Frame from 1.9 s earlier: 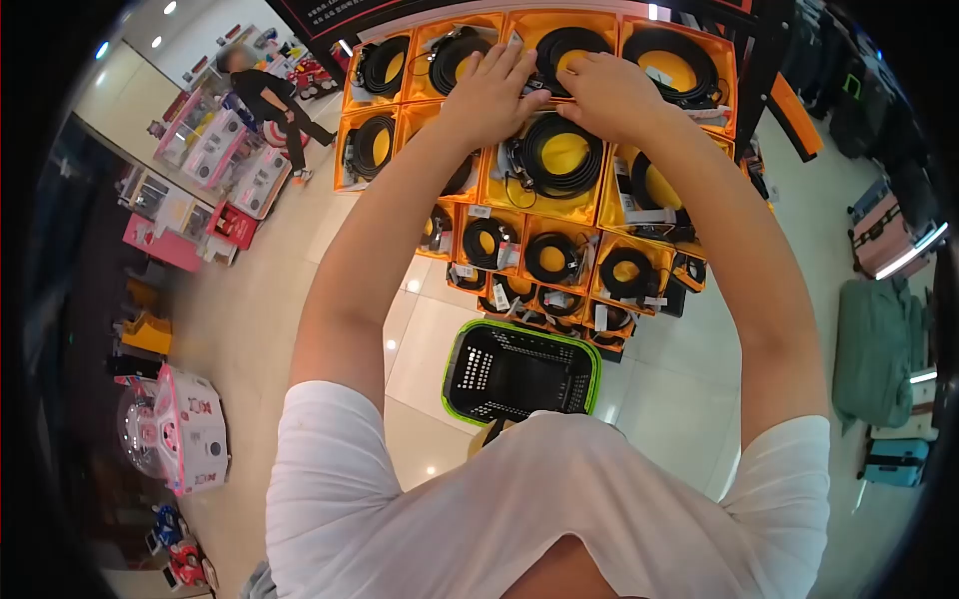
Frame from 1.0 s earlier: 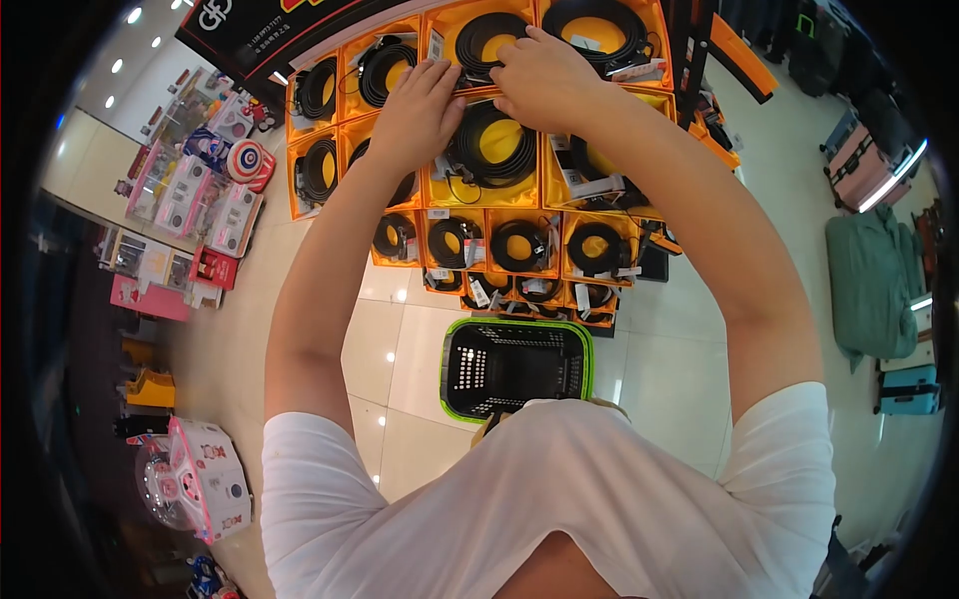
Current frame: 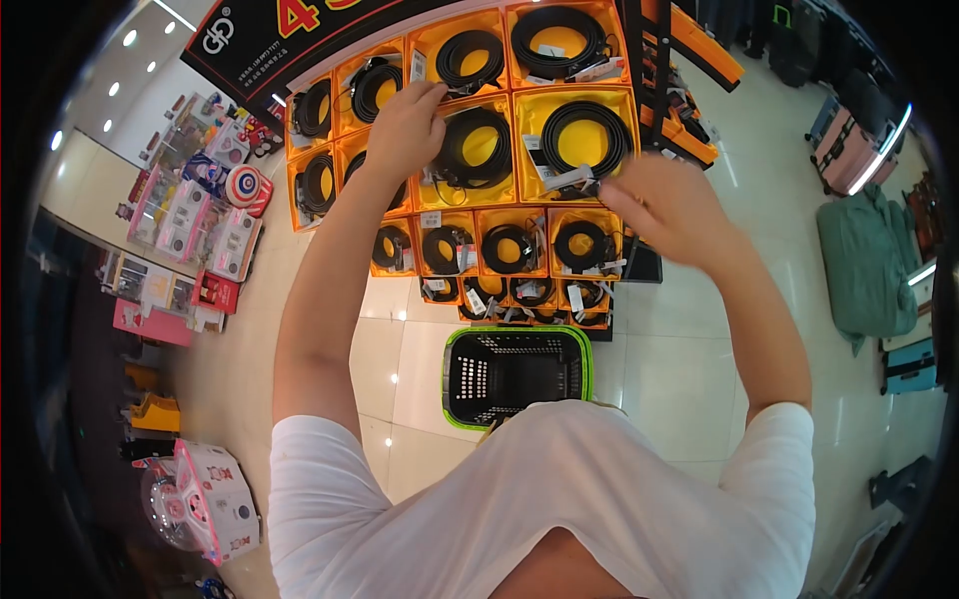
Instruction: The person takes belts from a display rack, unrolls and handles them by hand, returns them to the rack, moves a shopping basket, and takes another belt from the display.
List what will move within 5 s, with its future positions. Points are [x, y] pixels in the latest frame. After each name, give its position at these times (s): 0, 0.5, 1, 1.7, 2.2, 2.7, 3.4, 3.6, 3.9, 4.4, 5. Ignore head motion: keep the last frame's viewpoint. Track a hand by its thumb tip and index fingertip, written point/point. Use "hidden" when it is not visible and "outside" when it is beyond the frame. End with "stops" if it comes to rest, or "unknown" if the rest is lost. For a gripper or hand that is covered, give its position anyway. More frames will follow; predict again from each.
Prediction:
black leather belt: [557, 42] [557, 42] [564, 33] [564, 21] [549, 64] [523, 375] [455, 429] [440, 450] [430, 437] [472, 436] [509, 436]
left hand: [436, 116]/[444, 90] [541, 68]/[530, 35] [591, 71]/[565, 58] [577, 64]/[556, 48] [547, 173]/[534, 100] [504, 432]/[531, 406] [425, 426]/[399, 366] [439, 438]/[443, 393] [417, 418]/[420, 395] [432, 423]/[433, 394] [485, 427]/[494, 398]
right hand: [611, 202]/[625, 194] [655, 425]/[666, 431] [676, 458]/[675, 467] [681, 444]/[679, 454] [689, 366]/[686, 372] [589, 444]/[599, 353] [482, 454]/[491, 422] [461, 470]/[470, 437] [455, 453]/[466, 430] [542, 471]/[547, 447] [541, 453]/[544, 422]

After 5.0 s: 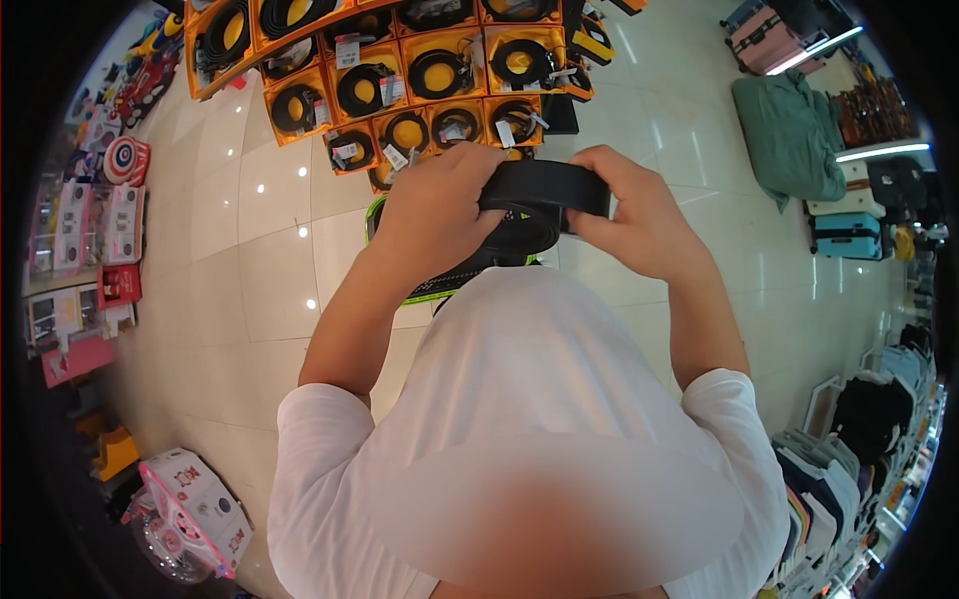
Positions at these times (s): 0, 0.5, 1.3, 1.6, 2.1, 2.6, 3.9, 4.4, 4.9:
black leather belt: [539, 190] [546, 192] [523, 169] [542, 171] [536, 173] [532, 156] [565, 177] [570, 182] [547, 192]
left hand: [487, 211]/[500, 159] [491, 224]/[502, 176] [405, 210]/[399, 174] [489, 201]/[487, 154] [415, 203]/[419, 162] [404, 184]/[405, 147] [490, 101]/[530, 107] [598, 214]/[542, 157] [563, 203]/[517, 161]
right hand: [580, 211]/[575, 171] [580, 212]/[581, 179] [666, 207]/[662, 183] [605, 202]/[604, 156] [657, 200]/[649, 167] [690, 196]/[683, 170] [577, 181]/[577, 158] [578, 222]/[571, 172] [555, 235]/[566, 181]

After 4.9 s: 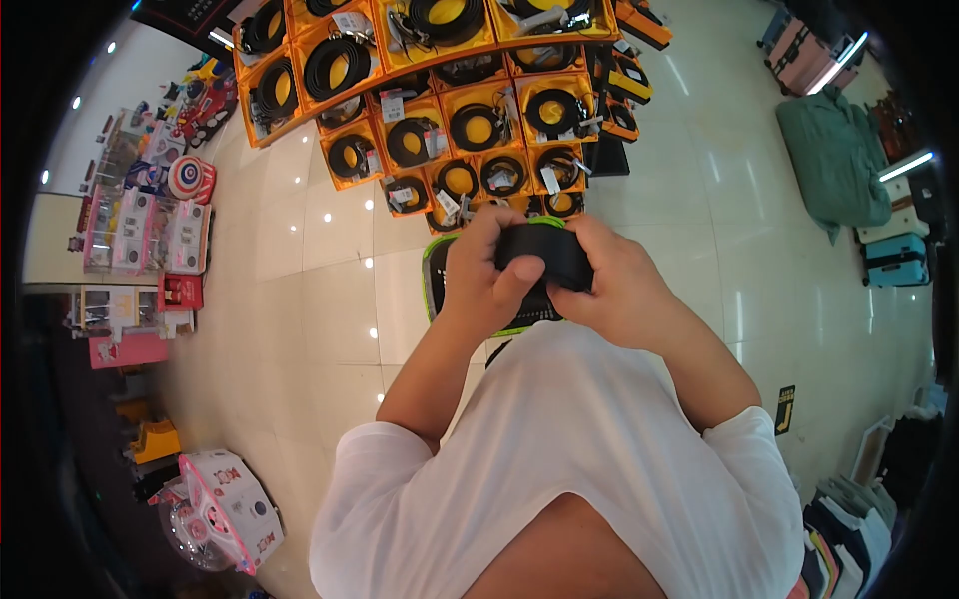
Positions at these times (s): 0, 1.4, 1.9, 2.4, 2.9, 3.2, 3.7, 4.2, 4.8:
black leather belt: [542, 255] [533, 268] [522, 258] [534, 274] [529, 258] [532, 261] [538, 278] [532, 265] [535, 279]
left hand: [548, 267]/[519, 226] [570, 294]/[526, 236] [487, 258]/[487, 230] [560, 313]/[525, 240] [544, 284]/[501, 237] [532, 282]/[504, 239] [564, 314]/[527, 249] [532, 287]/[500, 240] [563, 312]/[531, 246]
right hand: [549, 294]/[563, 242] [539, 298]/[549, 254] [527, 293]/[547, 244] [538, 305]/[551, 257] [527, 297]/[548, 242] [534, 302]/[554, 253] [543, 309]/[555, 263] [535, 305]/[552, 254] [542, 305]/[554, 264]

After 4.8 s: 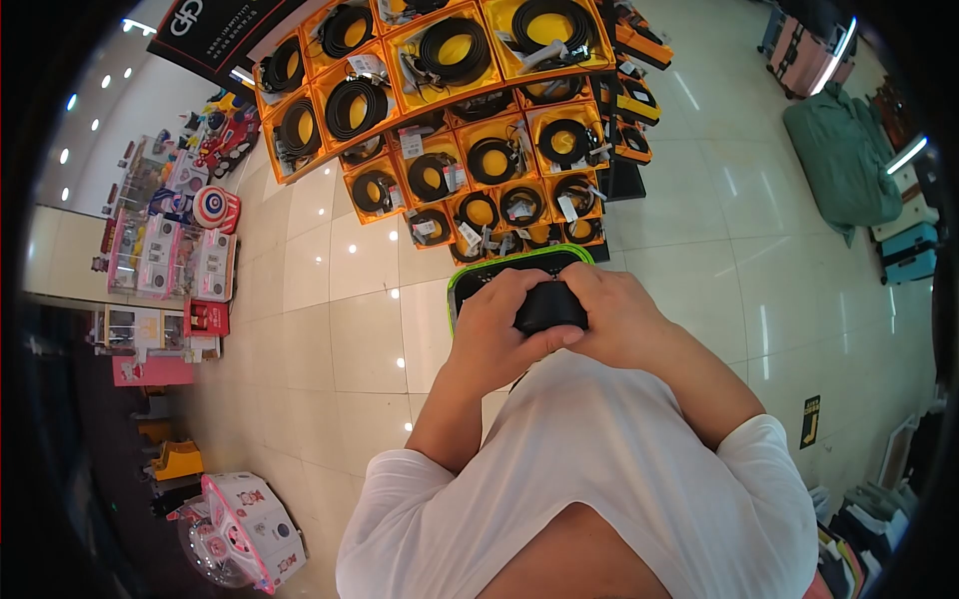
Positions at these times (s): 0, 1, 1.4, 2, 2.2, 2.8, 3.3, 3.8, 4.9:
black leather belt: [550, 307] [547, 301] [552, 302] [548, 303] [548, 305] [551, 303] [554, 306] [543, 286] [546, 279]
left hand: [577, 336]/[544, 276] [566, 322]/[538, 269] [582, 330]/[546, 278] [563, 330]/[535, 280] [563, 338]/[539, 289] [568, 339]/[543, 283] [575, 339]/[547, 288] [544, 312]/[526, 270] [551, 303]/[524, 262]
right hand: [557, 331]/[568, 292] [558, 320]/[565, 279] [560, 323]/[565, 281] [561, 326]/[570, 283] [563, 327]/[570, 284] [567, 324]/[572, 284] [569, 327]/[575, 290] [549, 318]/[558, 275] [554, 307]/[565, 264]

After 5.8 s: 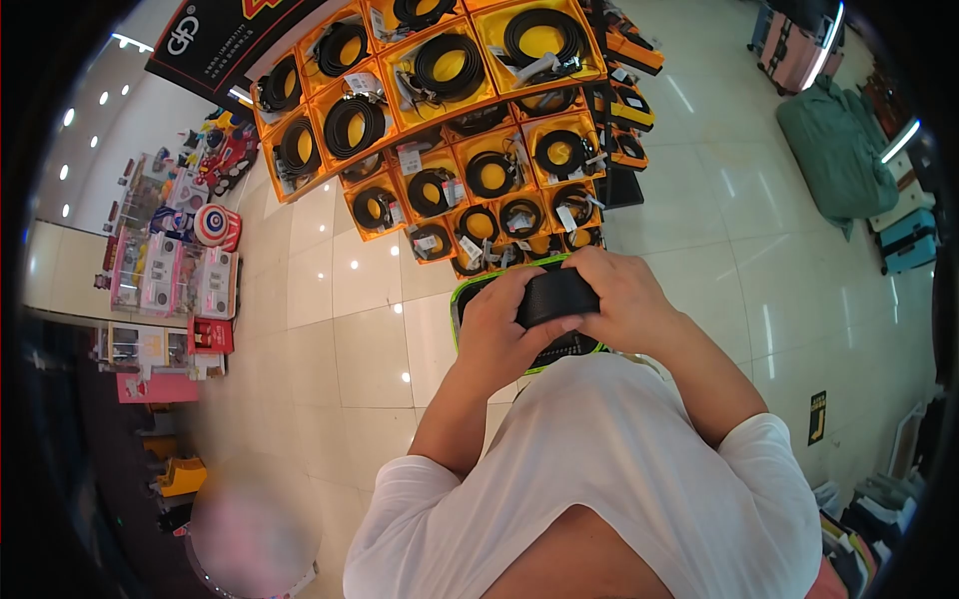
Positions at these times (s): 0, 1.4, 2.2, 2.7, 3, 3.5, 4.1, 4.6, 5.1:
left hand: [576, 323]/[542, 277] [544, 306]/[519, 264] [571, 326]/[545, 275] [573, 334]/[551, 289] [575, 335]/[556, 293] [576, 335]/[553, 286] [574, 336]/[551, 288] [554, 313]/[532, 273] [552, 307]/[528, 259]

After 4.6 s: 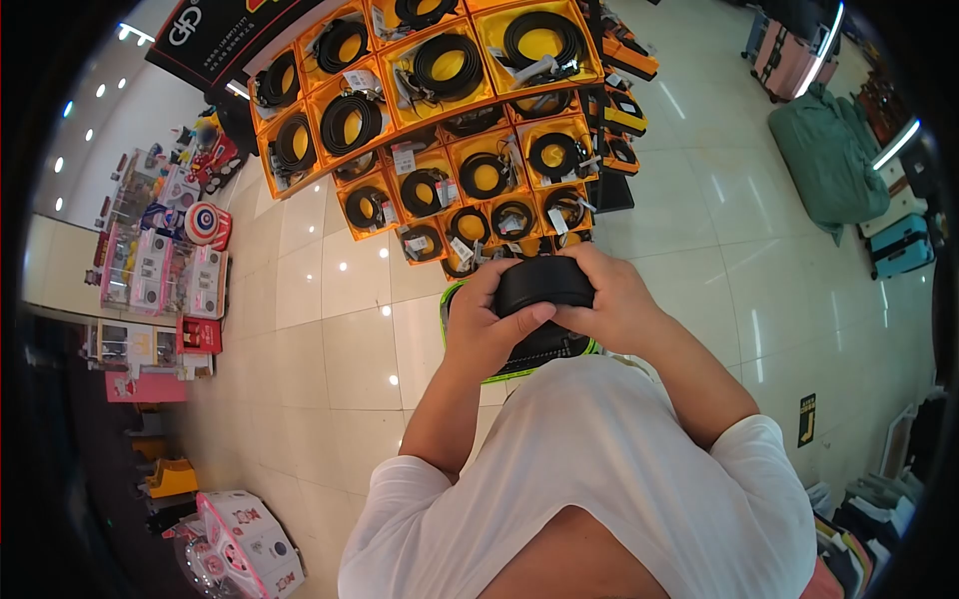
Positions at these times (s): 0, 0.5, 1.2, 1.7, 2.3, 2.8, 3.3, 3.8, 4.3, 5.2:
left hand: [550, 310]/[528, 270] [549, 303]/[524, 257] [560, 311]/[533, 270] [565, 314]/[536, 254] [572, 329]/[548, 272] [571, 322]/[530, 283] [574, 324]/[533, 280] [572, 325]/[533, 276] [567, 321]/[541, 266] [558, 327]/[546, 272]
right hand: [547, 314]/[558, 261] [552, 307]/[567, 263] [549, 322]/[563, 275] [555, 319]/[568, 279] [548, 328]/[564, 289] [552, 329]/[565, 290] [553, 327]/[568, 290] [554, 326]/[569, 287] [546, 324]/[557, 278] [551, 332]/[562, 292]

